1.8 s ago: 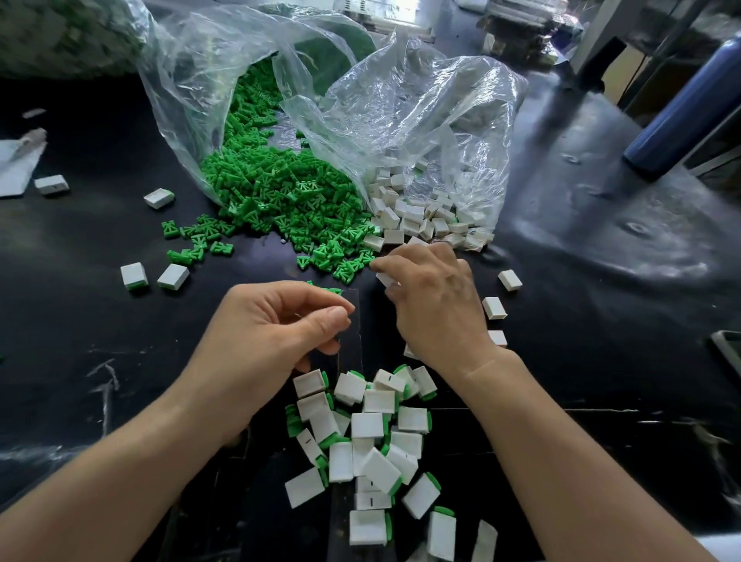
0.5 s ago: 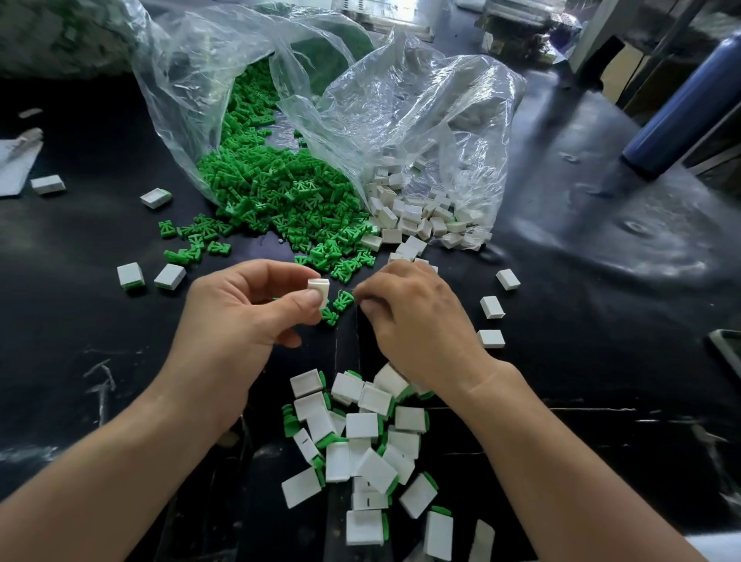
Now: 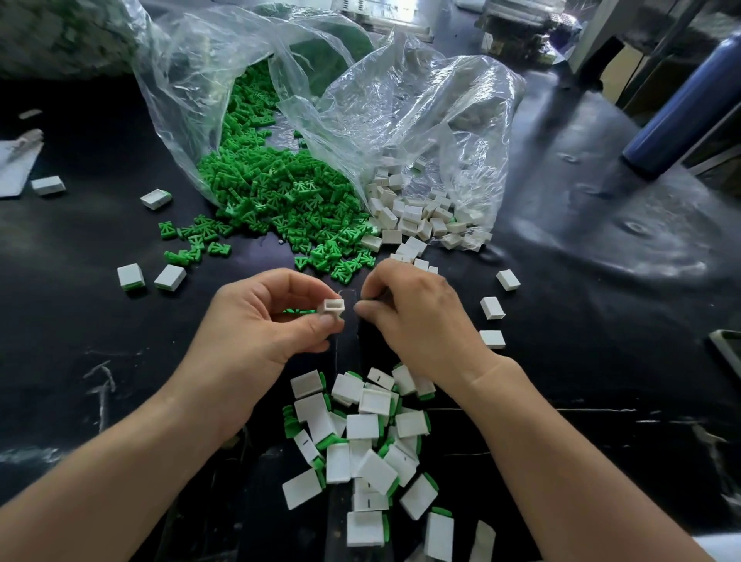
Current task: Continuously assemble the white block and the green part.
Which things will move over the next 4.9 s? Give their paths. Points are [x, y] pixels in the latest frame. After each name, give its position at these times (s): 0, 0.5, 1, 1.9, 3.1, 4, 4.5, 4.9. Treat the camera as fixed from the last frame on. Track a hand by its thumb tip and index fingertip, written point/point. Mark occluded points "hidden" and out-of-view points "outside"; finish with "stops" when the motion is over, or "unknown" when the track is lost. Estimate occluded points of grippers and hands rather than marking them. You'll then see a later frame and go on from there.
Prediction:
white block: [332, 308] [332, 306] [329, 304] [332, 306] [349, 337] [346, 307] [350, 310] [347, 323]
green plastic clip: [345, 298] [347, 295] [346, 297] [348, 301] [360, 340] [367, 304] [362, 302] [351, 315]
left hand: [342, 320]/[341, 302] [345, 317]/[348, 301] [345, 318]/[345, 298] [341, 312]/[350, 300] [362, 349]/[366, 350] [352, 317]/[367, 308] [356, 328]/[367, 319] [355, 337]/[373, 318]
right hand: [348, 298]/[359, 295] [342, 299]/[342, 292] [339, 303]/[335, 303] [346, 277]/[353, 320] [351, 318]/[374, 354] [360, 255]/[365, 323] [360, 258]/[310, 327] [332, 272]/[303, 322]

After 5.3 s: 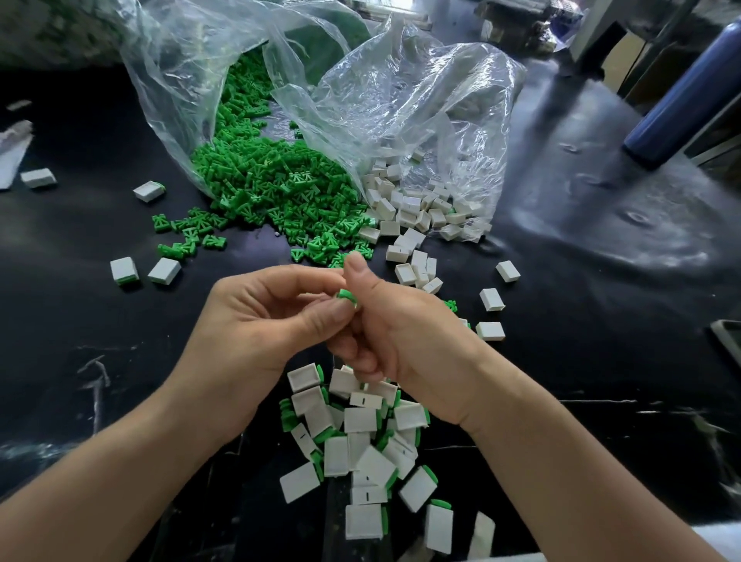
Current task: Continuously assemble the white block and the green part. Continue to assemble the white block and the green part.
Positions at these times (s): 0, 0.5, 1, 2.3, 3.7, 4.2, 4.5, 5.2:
white block: [344, 304] [343, 308] [341, 324] hidden [367, 342] [384, 401] stops
green plastic clip: [346, 297] [343, 291] hidden hidden [369, 327] [376, 356] [381, 374] [391, 418]
white block: [405, 275] [405, 275] [405, 275] [405, 275] [405, 275] [407, 281] [329, 312] [309, 353]
left hand: [356, 315]/[369, 298] [340, 308]/[368, 292] [342, 335]/[359, 309] [348, 341]/[356, 303] [370, 356]/[389, 319] [322, 274]/[344, 303] [344, 325]/[356, 274] [324, 334]/[327, 321]
right hand: [331, 257]/[306, 332] [333, 263]/[326, 326] [323, 281]/[326, 346] [313, 282]/[320, 326] [408, 228]/[407, 265] [399, 280]/[406, 261] [331, 292]/[339, 304] [315, 314]/[311, 300]

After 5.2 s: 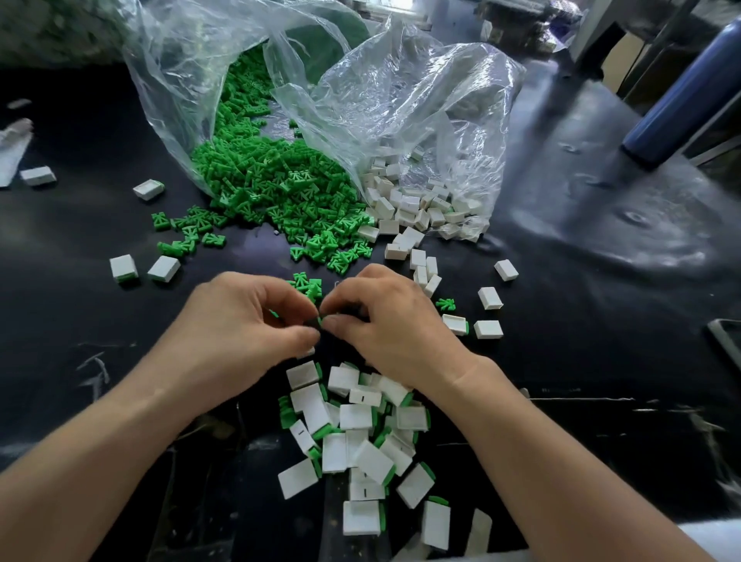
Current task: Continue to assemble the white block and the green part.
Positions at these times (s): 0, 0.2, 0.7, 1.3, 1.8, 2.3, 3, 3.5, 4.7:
white block: [307, 350] [299, 334] [323, 312] [321, 298] [325, 304] [327, 308] [327, 306] [338, 304] hidden
green plastic clip: [320, 319] [329, 320] [370, 276] [338, 290] [339, 302] [340, 306] [345, 303] [350, 301] hidden
left hand: [323, 332]/[326, 319] [313, 336]/[328, 319] [332, 332]/[342, 300] [329, 306]/[331, 297] [336, 314]/[334, 305] [336, 315]/[339, 309] [339, 323]/[340, 315] [349, 318]/[354, 308] [328, 321]/[337, 322]
right hand: [314, 312]/[310, 298] [321, 319]/[321, 309] [350, 281]/[362, 280] [339, 284]/[339, 285] [336, 299]/[338, 301] [335, 290]/[364, 325] [330, 302]/[354, 326] [348, 255]/[310, 325] [314, 285]/[323, 339]

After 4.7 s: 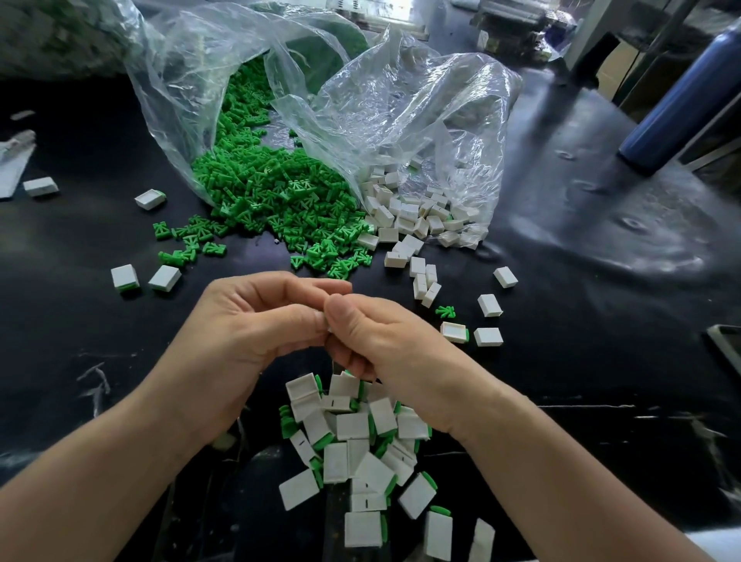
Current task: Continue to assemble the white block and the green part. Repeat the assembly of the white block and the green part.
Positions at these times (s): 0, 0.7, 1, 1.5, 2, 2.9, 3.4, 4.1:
white block: hidden hidden [341, 320] [341, 318] [343, 324] [373, 335] stops
green plastic clip: hidden hidden [344, 307] [342, 303] [349, 317] [362, 341] stops
white block: [420, 286] [420, 286] [420, 286] [420, 286] [420, 286] [420, 286] [401, 277] [262, 274]
left hand: [329, 330]/[338, 331] [337, 352]/[349, 323] [343, 323]/[361, 319] [346, 326]/[350, 313] [347, 330]/[350, 319] [342, 313]/[355, 312] [318, 295]/[333, 287] [272, 261]/[266, 251]
right hand: [314, 294]/[324, 349] [311, 293]/[320, 341] [337, 265]/[331, 354] [336, 295]/[331, 305] [344, 294]/[353, 317] [421, 258]/[417, 247] [388, 279]/[390, 257] [309, 322]/[298, 277]

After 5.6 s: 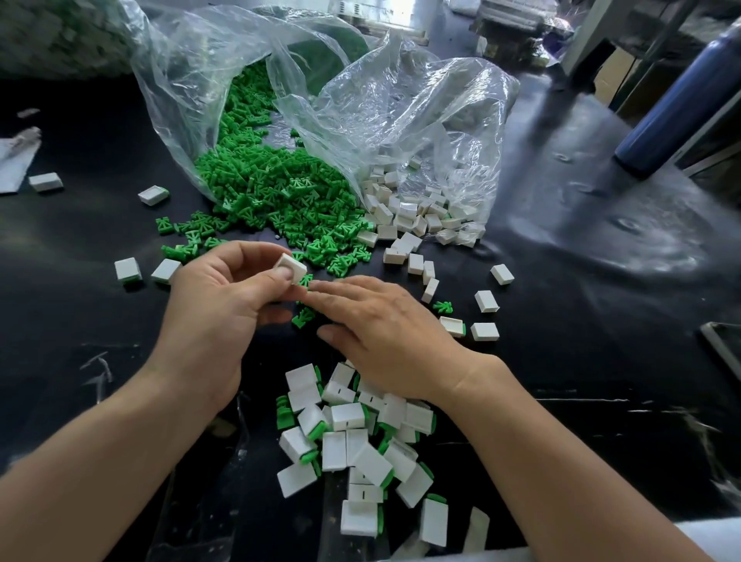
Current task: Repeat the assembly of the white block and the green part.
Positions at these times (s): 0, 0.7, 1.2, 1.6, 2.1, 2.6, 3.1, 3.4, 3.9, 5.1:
white block: [291, 269] [291, 271] [323, 286] [313, 294] [327, 295] [326, 294] [327, 299] [325, 315] [331, 302] [338, 305]
green plastic clip: hidden [341, 294] [355, 283] [355, 294] [344, 281] [340, 290] [339, 298] [336, 315] [341, 302] [347, 304]
left hand: [293, 263]/[294, 253] [294, 271]/[304, 242] [326, 288]/[326, 274] [330, 301]/[332, 279] [341, 306]/[344, 298] [340, 303]/[347, 290] [341, 312]/[347, 311] [340, 325]/[348, 322] [348, 319]/[351, 313] [344, 317]/[361, 299]
right hand: [312, 322]/[290, 280] [341, 290]/[333, 288] [350, 273]/[359, 278] [340, 277]/[354, 279] [347, 274]/[334, 263] [340, 287]/[330, 280] [339, 296]/[353, 319] [336, 308]/[352, 325] [331, 273]/[351, 320] [337, 261]/[330, 321]

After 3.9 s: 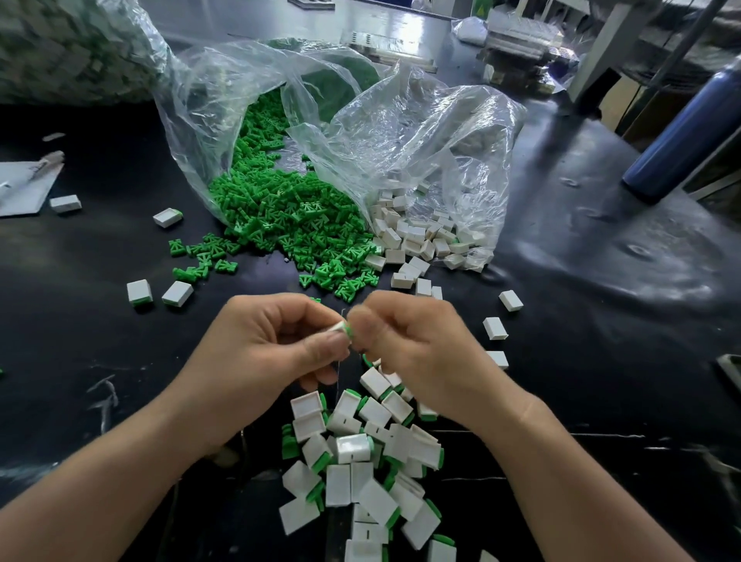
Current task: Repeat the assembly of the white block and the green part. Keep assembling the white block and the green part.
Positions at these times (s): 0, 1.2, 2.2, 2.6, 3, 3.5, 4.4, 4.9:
white block: [338, 331] [345, 336] [342, 340] [345, 339] hidden hidden [382, 356] [382, 356]
green plastic clip: [347, 330] [354, 333] [340, 326] hidden hidden hidden [370, 362] [370, 362]
white block: [439, 318] [439, 318] [439, 318] [439, 318] [439, 318] [439, 318] [437, 320] [383, 295]
left hand: [355, 350]/[358, 342] [351, 348]/[368, 329] [351, 347]/[373, 338] [357, 353]/[381, 332] [341, 337]/[376, 322] [335, 339]/[369, 326] [364, 349]/[383, 349] [333, 318]/[350, 309]
right hand: [339, 301]/[357, 349] [345, 290]/[336, 351] [328, 297]/[319, 361] [342, 297]/[321, 367] [330, 295]/[310, 350] [325, 299]/[296, 331] [425, 292]/[427, 291] [367, 304]/[380, 272]

